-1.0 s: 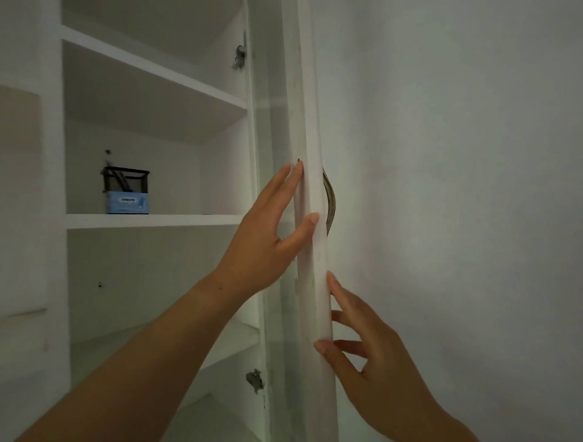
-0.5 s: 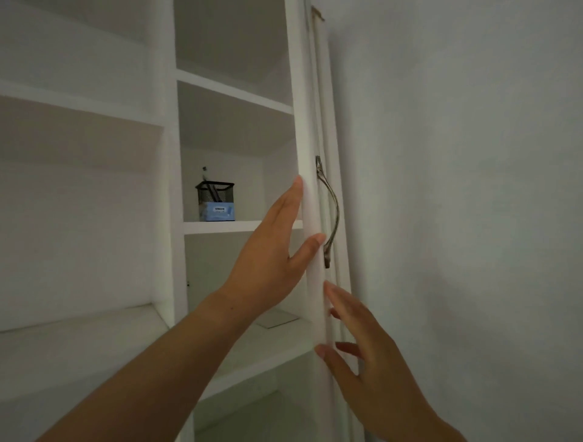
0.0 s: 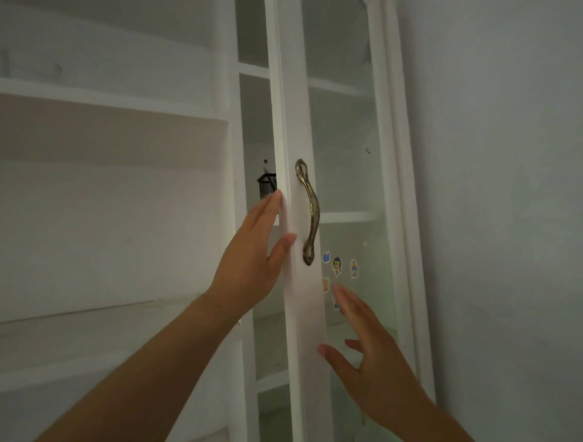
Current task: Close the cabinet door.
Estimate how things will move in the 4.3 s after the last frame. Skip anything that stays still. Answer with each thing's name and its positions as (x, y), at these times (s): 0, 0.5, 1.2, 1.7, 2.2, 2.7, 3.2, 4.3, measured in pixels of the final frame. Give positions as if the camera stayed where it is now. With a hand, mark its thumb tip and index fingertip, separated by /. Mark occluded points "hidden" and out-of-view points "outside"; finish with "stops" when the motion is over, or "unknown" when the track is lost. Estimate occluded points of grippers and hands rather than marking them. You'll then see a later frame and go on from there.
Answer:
white glass-panel cabinet door: (344, 219) (348, 220) (351, 224) (345, 225) (339, 228) (339, 231) (337, 234) (348, 236)
left hand: (294, 231)/(279, 186) (301, 242)/(280, 189) (312, 275)/(306, 235) (302, 320)/(297, 259) (292, 320)/(287, 263) (294, 327)/(281, 273) (286, 348)/(271, 282) (306, 324)/(286, 276)
right hand: (315, 346)/(332, 285) (304, 327)/(316, 261) (307, 321)/(313, 261) (321, 323)/(334, 262) (314, 326)/(322, 263) (311, 337)/(316, 272) (310, 348)/(313, 282) (312, 326)/(317, 270)

